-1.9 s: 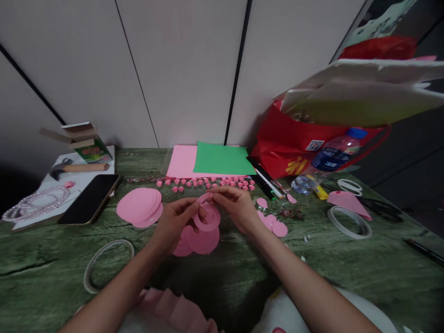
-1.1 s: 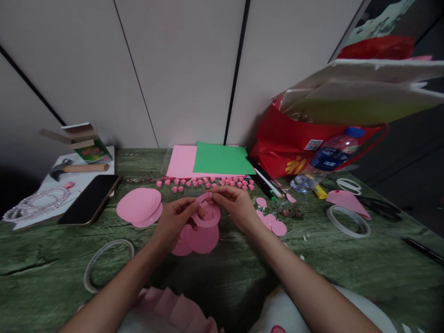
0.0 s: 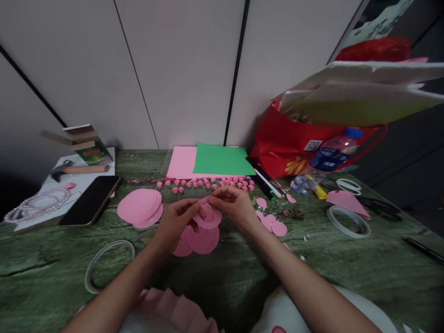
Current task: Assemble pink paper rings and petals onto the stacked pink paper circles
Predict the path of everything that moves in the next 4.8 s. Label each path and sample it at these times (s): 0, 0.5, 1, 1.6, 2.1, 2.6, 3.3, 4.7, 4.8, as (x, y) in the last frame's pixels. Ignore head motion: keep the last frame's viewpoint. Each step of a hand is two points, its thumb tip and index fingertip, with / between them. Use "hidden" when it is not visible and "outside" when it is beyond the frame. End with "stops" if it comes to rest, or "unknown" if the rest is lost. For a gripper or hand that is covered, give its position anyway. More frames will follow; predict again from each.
right hand: (210, 200)/(214, 197) (211, 198)/(211, 195) (209, 201)/(211, 197) (208, 203)/(212, 199) (209, 201)/(213, 198) (211, 196)/(208, 193) (209, 200)/(210, 195) (207, 205)/(207, 200) (207, 202)/(205, 199)

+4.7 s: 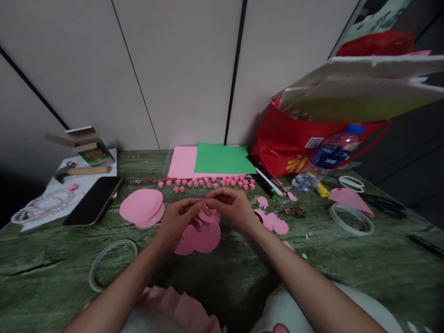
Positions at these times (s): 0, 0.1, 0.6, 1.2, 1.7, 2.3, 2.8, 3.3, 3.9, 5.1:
left hand: (204, 204)/(208, 204) (203, 202)/(205, 204) (203, 202)/(207, 208) (202, 202)/(205, 205) (203, 203)/(207, 205) (204, 204)/(207, 203) (204, 204)/(208, 207) (203, 204)/(206, 208) (205, 204)/(208, 208) (199, 200)/(199, 200)
right hand: (207, 203)/(207, 199) (207, 201)/(205, 198) (207, 204)/(206, 199) (207, 202)/(205, 199) (207, 203)/(207, 200) (208, 203)/(208, 197) (208, 205)/(209, 201) (206, 205)/(207, 202) (204, 208)/(208, 202) (203, 208)/(204, 211)

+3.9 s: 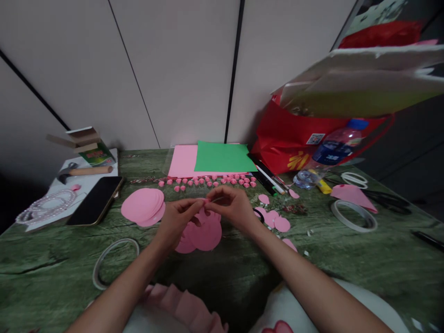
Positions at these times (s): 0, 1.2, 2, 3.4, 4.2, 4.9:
left hand: (205, 203)/(209, 206) (199, 199)/(199, 198) (204, 204)/(206, 201) (205, 204)/(205, 200) (206, 206)/(206, 203) (205, 207)/(206, 196)
right hand: (204, 207)/(208, 201) (204, 207)/(204, 210) (209, 202)/(212, 199) (209, 205)/(203, 204) (209, 207)/(203, 206) (209, 206)/(208, 205)

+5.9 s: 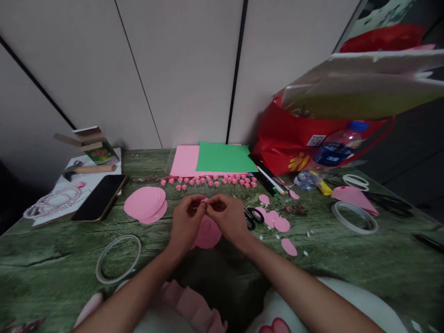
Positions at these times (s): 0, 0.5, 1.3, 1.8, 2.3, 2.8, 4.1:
pink paper spiral: (205, 201) (206, 202) (205, 197) (190, 187) (186, 187) (189, 187) (196, 192)
thin white tape roll: (119, 259) (119, 259) (119, 259) (119, 259) (160, 233) (200, 209) (200, 202)
left hand: (206, 203)/(207, 200) (209, 204)/(209, 197) (206, 201)/(206, 192) (191, 190)/(192, 180) (184, 196)/(189, 182) (193, 192)/(193, 182) (193, 200)/(199, 192)
right hand: (206, 206)/(204, 205) (206, 202)/(209, 203) (208, 202)/(206, 202) (184, 228)/(181, 223) unknown

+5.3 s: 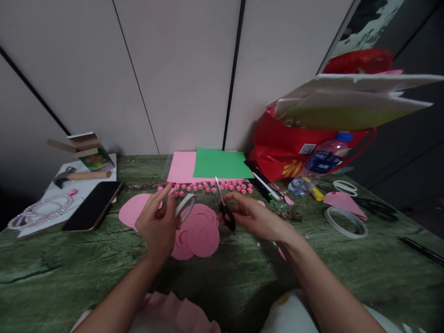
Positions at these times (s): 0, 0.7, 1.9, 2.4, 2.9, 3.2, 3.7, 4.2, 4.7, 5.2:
pink paper spiral: (171, 190) (185, 195) (190, 196) (206, 205) (199, 200) (198, 199) (201, 202) (213, 215) (205, 207) (206, 208)
thin white tape roll: (185, 209) (191, 213) (193, 215) (201, 221) (203, 219) (202, 218) (204, 218) (203, 229) (198, 234) (198, 234)
small black-handled scissors: (224, 208) (219, 220) (223, 218) (239, 211) (240, 216) (240, 216) (240, 216) (240, 216) hidden hidden
left hand: (173, 195)/(171, 185) (184, 204)/(185, 191) (187, 205)/(191, 194) (201, 214)/(209, 204) (197, 209)/(204, 201) (194, 209)/(200, 199) (196, 210)/(205, 200) (208, 220)/(218, 214) (205, 206)/(206, 199) (207, 210)/(208, 202)
right hand: (228, 214)/(218, 205) (209, 236)/(209, 220) (213, 231)/(214, 219) (249, 219)/(241, 207) unknown

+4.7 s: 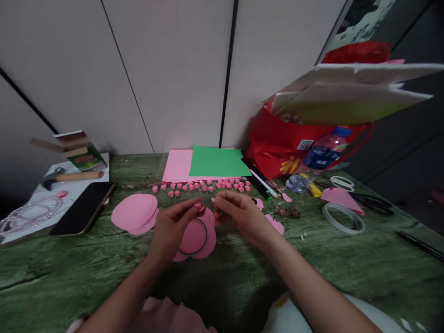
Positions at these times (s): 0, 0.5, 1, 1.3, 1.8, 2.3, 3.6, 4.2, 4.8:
left hand: (200, 207)/(201, 199) (202, 210)/(203, 202) (204, 213)/(205, 204) (206, 215)/(207, 206) (205, 212)/(205, 203) stops
right hand: (215, 199)/(217, 209) (206, 211)/(209, 214) (210, 216)/(213, 220) (212, 217)/(214, 221) (208, 213)/(221, 212) (206, 213)/(210, 211) (207, 214)/(204, 215) (207, 212)/(205, 217) (221, 205)/(219, 209)

